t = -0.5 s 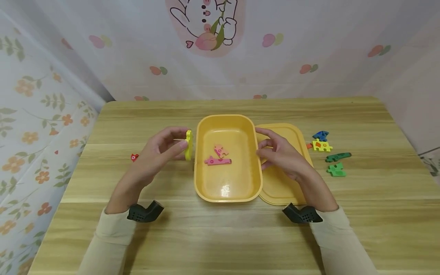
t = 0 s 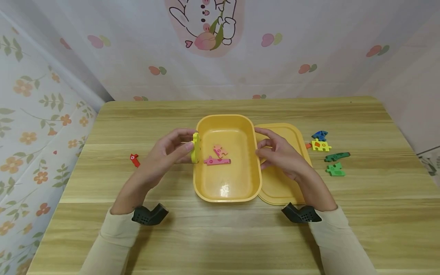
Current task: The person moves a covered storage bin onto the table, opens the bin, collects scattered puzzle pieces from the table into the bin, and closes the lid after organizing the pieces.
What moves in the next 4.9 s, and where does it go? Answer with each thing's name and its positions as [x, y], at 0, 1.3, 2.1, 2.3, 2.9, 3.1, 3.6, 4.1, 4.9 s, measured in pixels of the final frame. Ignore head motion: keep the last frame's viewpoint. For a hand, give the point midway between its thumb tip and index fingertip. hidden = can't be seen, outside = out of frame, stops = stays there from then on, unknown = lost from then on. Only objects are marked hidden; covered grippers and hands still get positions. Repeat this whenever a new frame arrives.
yellow animal-head puzzle piece: [195, 148] [212, 156] [214, 162] [220, 163] [227, 176] stops
left hand: [197, 139] [219, 159] [224, 164] [224, 164] [218, 158] [214, 156] [206, 155] [177, 150] [144, 163]

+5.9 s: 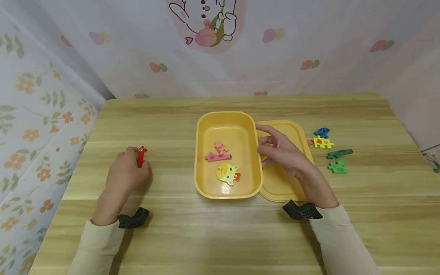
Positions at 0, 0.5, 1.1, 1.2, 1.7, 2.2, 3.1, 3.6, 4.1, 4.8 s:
long red puzzle piece: [141, 157] [145, 154] [151, 150] [154, 149] [169, 152] [175, 148] [188, 144] [194, 141] [198, 142] [209, 143]
left hand: [143, 159] [145, 157] [155, 148] [158, 147] [172, 146] [178, 142] [191, 137] [196, 135] [201, 136] [213, 143]

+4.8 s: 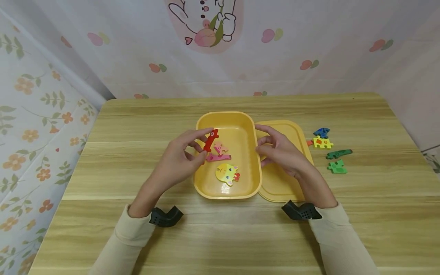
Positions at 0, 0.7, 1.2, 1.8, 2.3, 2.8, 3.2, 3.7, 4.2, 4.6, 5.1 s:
long red puzzle piece: [208, 144] [211, 149] [219, 162] stops
left hand: [213, 143] [216, 148] [213, 145] [201, 140] [199, 142] stops
right hand: [257, 137] [257, 137] [257, 137] [257, 138] [256, 137] [263, 135] [298, 132] [308, 139] [310, 143] [310, 145] [310, 146]

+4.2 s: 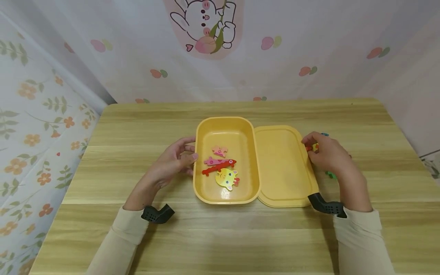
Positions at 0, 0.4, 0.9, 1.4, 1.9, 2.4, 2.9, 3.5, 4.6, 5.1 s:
long orange puzzle piece: [309, 148] [310, 151] [309, 149] [307, 148] [308, 145] [310, 145] [311, 146] [309, 140] [291, 142] [281, 141]
right hand: [309, 147] [309, 149] [310, 151] [313, 147] [311, 147] [313, 147] [313, 147] [309, 141] [292, 138] [284, 137]

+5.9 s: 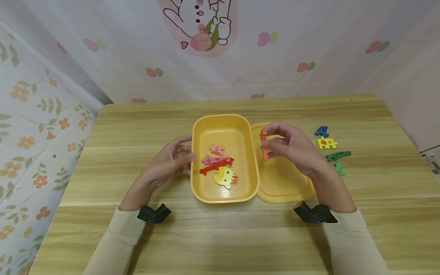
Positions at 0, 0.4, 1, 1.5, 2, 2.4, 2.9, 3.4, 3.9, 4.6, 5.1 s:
long orange puzzle piece: [264, 144] [260, 145] [254, 147] [248, 151] [241, 152] [236, 157] [234, 158] [236, 175] stops
right hand: [265, 140] [261, 140] [253, 142] [247, 147] [240, 154] [236, 159] [235, 159] [241, 154] [254, 146] [290, 129] [312, 129]

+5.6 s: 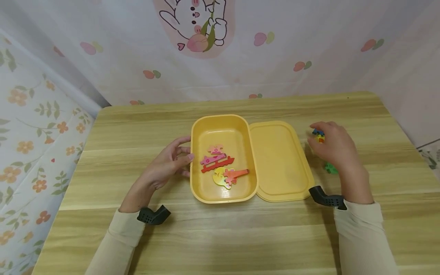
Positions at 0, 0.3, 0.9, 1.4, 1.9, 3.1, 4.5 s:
yellow rectangular puzzle piece with red spot: [321, 139] [320, 139] [320, 140] [322, 142] [322, 140] [314, 132] [300, 125]
right hand: [313, 132] [316, 136] [319, 138] [321, 142] [322, 140] [313, 130] [302, 124]

